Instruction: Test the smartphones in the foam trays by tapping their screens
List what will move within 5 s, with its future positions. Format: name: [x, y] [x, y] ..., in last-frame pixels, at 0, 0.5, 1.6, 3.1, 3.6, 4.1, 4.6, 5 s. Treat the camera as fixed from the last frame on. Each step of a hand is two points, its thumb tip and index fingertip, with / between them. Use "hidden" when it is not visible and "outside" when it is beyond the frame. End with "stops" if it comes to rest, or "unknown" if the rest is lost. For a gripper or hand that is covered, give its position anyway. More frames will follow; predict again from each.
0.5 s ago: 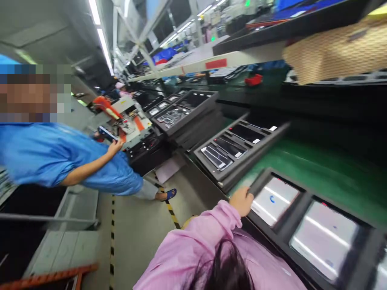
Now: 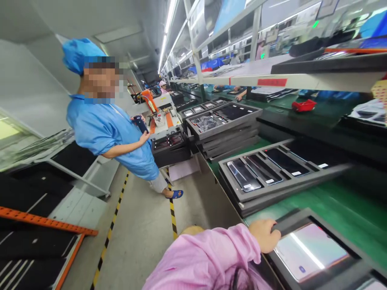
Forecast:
dark foam tray of four phones, one orange-edged: [369, 284] outside outside outside outside outside outside outside
left hand: [280, 235]/[280, 225] [279, 230]/[283, 220] [299, 243]/[303, 233] [290, 239]/[293, 228] [299, 267]/[311, 267] [286, 230]/[285, 217] [284, 229]/[283, 216] [285, 228]/[282, 215]

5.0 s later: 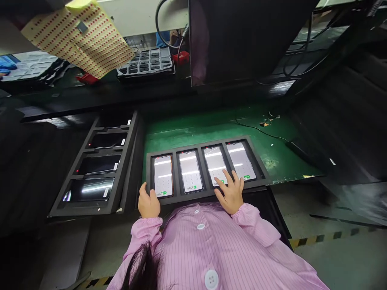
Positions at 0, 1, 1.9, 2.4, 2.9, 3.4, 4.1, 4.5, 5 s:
right hand: [217, 189]/[215, 180] [225, 182]/[225, 176] [247, 180]/[244, 176] [229, 177]/[225, 176] [228, 181]/[224, 179] [226, 181]/[222, 179] [245, 178]/[240, 174] [247, 179]/[241, 174] [249, 174]/[244, 170]

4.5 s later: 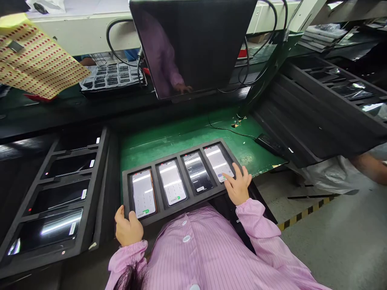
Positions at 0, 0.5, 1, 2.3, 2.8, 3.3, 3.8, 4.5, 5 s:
left hand: [131, 212]/[121, 207] [130, 212]/[122, 207] [131, 213]/[122, 207] [135, 215]/[125, 207] [133, 216]/[125, 205] [133, 215]/[126, 204] [134, 215]/[126, 204] [135, 217]/[126, 204] [133, 219]/[125, 205]
right hand: [226, 180]/[221, 176] [227, 175]/[223, 171] [231, 174]/[229, 171] [175, 211]/[172, 202] [175, 208]/[171, 201] [174, 202]/[172, 196] [178, 201]/[177, 199] [170, 209]/[167, 204] [148, 214]/[152, 212]

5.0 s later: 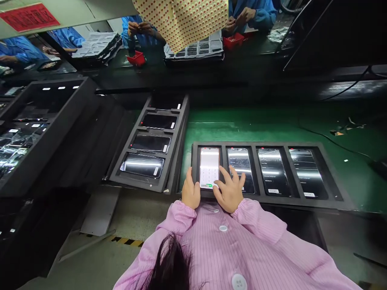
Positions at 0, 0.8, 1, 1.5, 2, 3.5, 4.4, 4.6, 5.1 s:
left hand: [195, 183]/[190, 168] [195, 183]/[190, 168] [195, 183]/[190, 168] [195, 183]/[190, 168] [195, 183]/[190, 168] [198, 182]/[201, 173] [196, 180]/[192, 167] stops
right hand: [213, 185]/[213, 185] [205, 185]/[204, 178] [206, 187]/[205, 180] [206, 189]/[204, 184] [210, 188]/[207, 184] [252, 189]/[256, 193] [306, 185]/[307, 189] [309, 184]/[311, 188] [308, 169]/[311, 170]

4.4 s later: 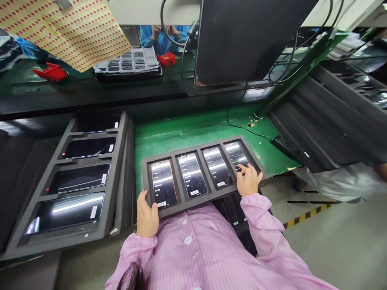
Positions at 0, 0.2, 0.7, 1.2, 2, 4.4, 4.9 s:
dark foam tray of four phones, one orange-edged: [205, 171] [205, 171] [205, 172] [205, 172] [205, 173] [197, 133] [197, 133]
dark foam tray of four phones with notched dividers: [82, 165] [82, 165] [82, 165] [82, 165] [82, 165] [94, 172] [92, 250]
left hand: [153, 203]/[146, 190] [153, 204]/[146, 191] [152, 204]/[145, 192] [152, 204]/[145, 192] [153, 206]/[147, 194] [80, 237]/[70, 240] outside
right hand: [240, 174]/[242, 176] [241, 173]/[242, 175] [238, 160]/[240, 161] [221, 164]/[222, 165] [184, 179]/[183, 180] unknown

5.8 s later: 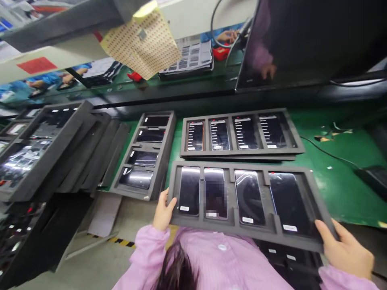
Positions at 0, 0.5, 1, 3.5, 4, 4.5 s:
left hand: [173, 198]/[169, 189] [206, 185]/[197, 174] [208, 184]/[200, 172] unknown
right hand: [313, 217]/[319, 214] [265, 194]/[290, 197] [265, 189]/[288, 191] [239, 193]/[235, 178] [298, 207]/[298, 194] [292, 212]/[312, 205]

